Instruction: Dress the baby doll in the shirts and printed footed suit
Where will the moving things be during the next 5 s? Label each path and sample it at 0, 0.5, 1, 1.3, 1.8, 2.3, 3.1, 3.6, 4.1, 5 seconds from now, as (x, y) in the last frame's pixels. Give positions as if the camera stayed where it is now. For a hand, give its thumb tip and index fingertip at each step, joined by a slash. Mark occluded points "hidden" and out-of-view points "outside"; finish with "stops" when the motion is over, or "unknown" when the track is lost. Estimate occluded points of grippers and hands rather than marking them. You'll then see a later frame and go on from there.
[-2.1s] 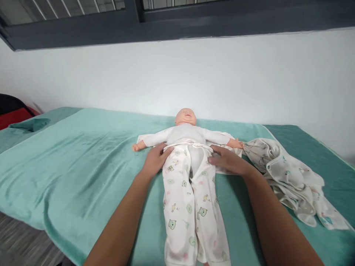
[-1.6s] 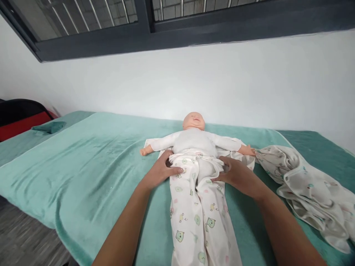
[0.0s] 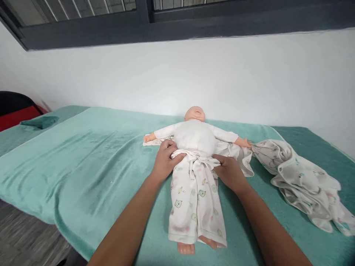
white pants with green animal print: (196, 195) (193, 191) (192, 195) (192, 191) (192, 188) (197, 188) (198, 215) (200, 206) (193, 188) (188, 159)
left hand: (185, 152)/(178, 156) (181, 160)/(173, 166) (177, 171)/(169, 177) (177, 173)/(174, 171) (183, 215)/(181, 182) (188, 243)/(194, 195) (177, 252)/(193, 223) (171, 232)/(186, 201) (163, 198)/(188, 204) unknown
right hand: (216, 166)/(217, 169) (214, 170)/(215, 171) (211, 181)/(214, 184) (212, 178)/(213, 176) (208, 217)/(205, 188) (196, 236)/(201, 209) outside (218, 252)/(213, 240) outside/(198, 243) (204, 90)/(226, 111)

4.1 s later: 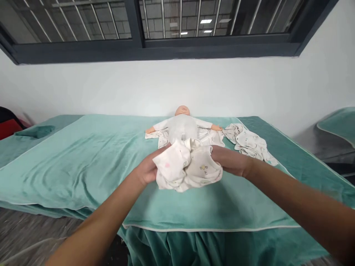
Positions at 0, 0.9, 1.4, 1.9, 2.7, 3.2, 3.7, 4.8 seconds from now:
baby doll: (183, 129) (183, 129) (183, 129) (183, 129) (184, 131) (164, 119) (131, 125) (134, 126)
white pants with green animal print: (187, 166) (182, 141) (177, 129) (177, 139) (160, 191) (160, 191) (160, 191) (169, 175)
white baby shirt: (208, 137) (208, 137) (208, 137) (208, 137) (208, 137) (208, 137) (208, 137) (195, 141)
left hand: (175, 144)/(186, 153) (187, 130)/(181, 123) (160, 84)/(145, 88) (182, 130)/(184, 128) (179, 137)/(179, 138) (164, 119)/(168, 124) (125, 126)/(129, 132) (172, 146)/(178, 134)
right hand: (199, 163)/(193, 162) (187, 93)/(196, 100) (213, 60)/(214, 98) (174, 81)/(169, 88) (186, 114)/(193, 116) unknown

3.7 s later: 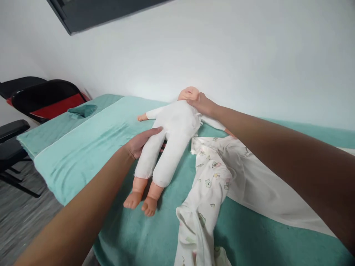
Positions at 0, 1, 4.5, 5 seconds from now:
white pants with green animal print: (204, 203) (233, 255) hidden hidden
white baby shirt: (258, 185) outside hidden hidden
left hand: (162, 127)/(167, 136) (267, 218)/(300, 194) unknown
right hand: (183, 100)/(186, 94) (344, 223)/(313, 206) unknown

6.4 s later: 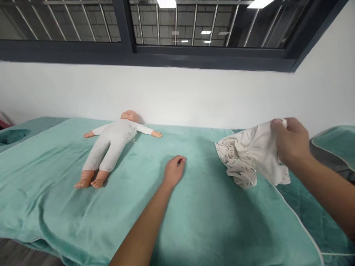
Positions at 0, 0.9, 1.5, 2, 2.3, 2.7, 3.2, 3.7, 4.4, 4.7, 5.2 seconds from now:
white shirt with teal print: (265, 149) (209, 103) (178, 170) (179, 175) (180, 190) (182, 191) (184, 189) (183, 181) (174, 162) (180, 168) (176, 171)
printed footed suit: (237, 164) (237, 164) (235, 169) (245, 177) (251, 177) stops
left hand: (184, 159)/(186, 161) (169, 149)/(156, 140) (164, 158)/(160, 163) (168, 159)/(169, 163) (186, 185)/(171, 192) (184, 180)/(178, 173) (180, 162)/(169, 163) (152, 138)/(159, 123) (133, 135)/(137, 129) (134, 138)/(132, 132) (162, 161)/(165, 157)
right hand: (274, 122)/(273, 125) (241, 28)/(237, 38) (224, 164)/(221, 158) (225, 171)/(225, 157) (191, 167)/(183, 162) (196, 168)/(190, 165) (198, 167)/(187, 150) (193, 137)/(195, 138) (217, 137)/(208, 135) (225, 143)/(218, 139) (169, 166)/(166, 159)

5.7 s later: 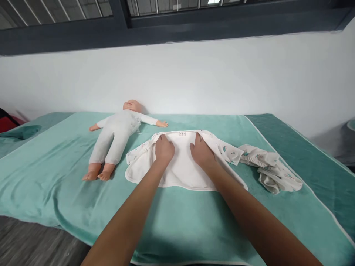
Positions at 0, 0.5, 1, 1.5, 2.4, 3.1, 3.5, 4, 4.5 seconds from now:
white shirt with teal print: (183, 160) (186, 155) (185, 153) (186, 153) (188, 155) stops
left hand: (169, 142)/(166, 136) (172, 136)/(165, 132) (173, 134)/(167, 133) (182, 143)/(177, 136) (174, 159)/(173, 152) stops
right hand: (193, 142)/(199, 131) (194, 139)/(200, 130) (194, 137)/(201, 129) (189, 141)/(195, 134) (238, 149)/(239, 139) (227, 148)/(232, 144) (238, 144)/(232, 138) (236, 142)/(243, 134) (234, 136)/(243, 133)

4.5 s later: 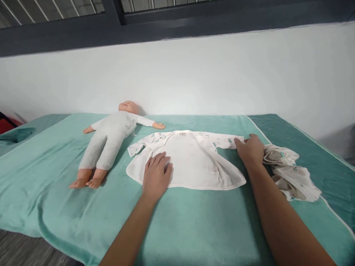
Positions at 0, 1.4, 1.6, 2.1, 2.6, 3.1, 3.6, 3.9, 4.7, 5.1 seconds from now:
baby doll: (112, 129) (112, 129) (112, 129) (112, 129) (119, 127) (176, 138) (183, 146) (187, 154) (194, 158) (195, 158)
white shirt with teal print: (186, 160) (183, 158) (184, 157) (169, 157) (169, 157) (169, 157) (169, 157) (149, 160) (164, 163) (164, 165)
left hand: (169, 164)/(171, 158) (139, 149)/(132, 138) (126, 150)/(127, 144) (99, 134)/(96, 130) (107, 126)/(115, 132) (163, 137)/(168, 137) (167, 145)/(173, 148) (160, 147)/(167, 148) (142, 135)/(142, 138) (146, 135)/(145, 141)
right hand: (236, 138)/(245, 135) (160, 137)/(161, 132) (165, 134)/(166, 132) (134, 112)/(142, 111) (124, 104)/(129, 106) (174, 105)/(184, 104) (179, 114)/(185, 112) (153, 137)/(156, 132) (152, 138)/(162, 135) (156, 141)/(165, 139)

